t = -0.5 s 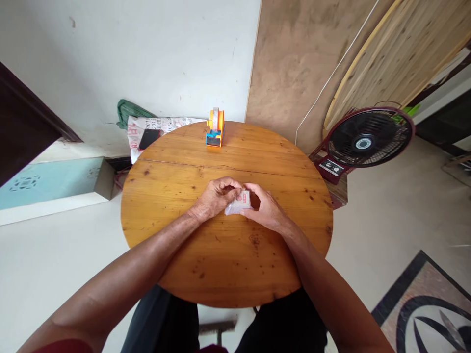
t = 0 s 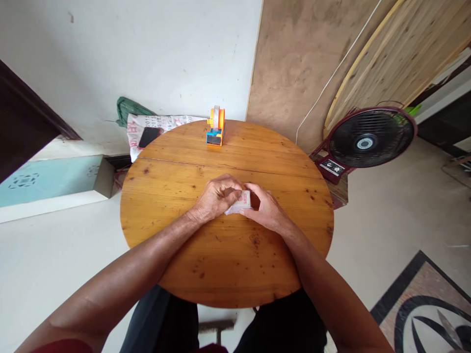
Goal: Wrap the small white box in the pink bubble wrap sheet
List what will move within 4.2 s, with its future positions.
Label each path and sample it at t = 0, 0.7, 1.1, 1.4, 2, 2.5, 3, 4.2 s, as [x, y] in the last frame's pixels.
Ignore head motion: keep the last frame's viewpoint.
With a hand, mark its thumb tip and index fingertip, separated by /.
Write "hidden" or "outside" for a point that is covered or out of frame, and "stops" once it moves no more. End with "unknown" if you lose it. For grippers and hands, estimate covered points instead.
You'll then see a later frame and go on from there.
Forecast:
left hand: [242, 192]/[243, 195] [239, 203]/[244, 198] [238, 201]/[244, 197] [238, 201]/[244, 199] [234, 185]/[235, 186] [233, 187]/[233, 183] [229, 187]/[229, 185] [239, 192]/[238, 191]

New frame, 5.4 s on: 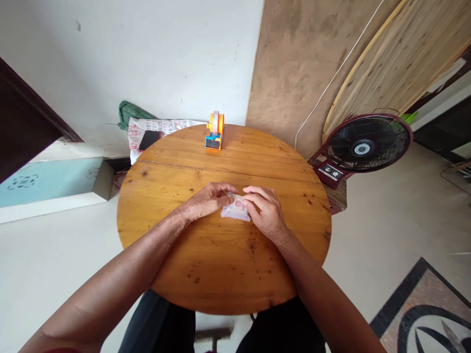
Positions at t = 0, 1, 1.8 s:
left hand: [238, 200]/[239, 195] [244, 199]/[242, 204] [242, 200]/[241, 205]

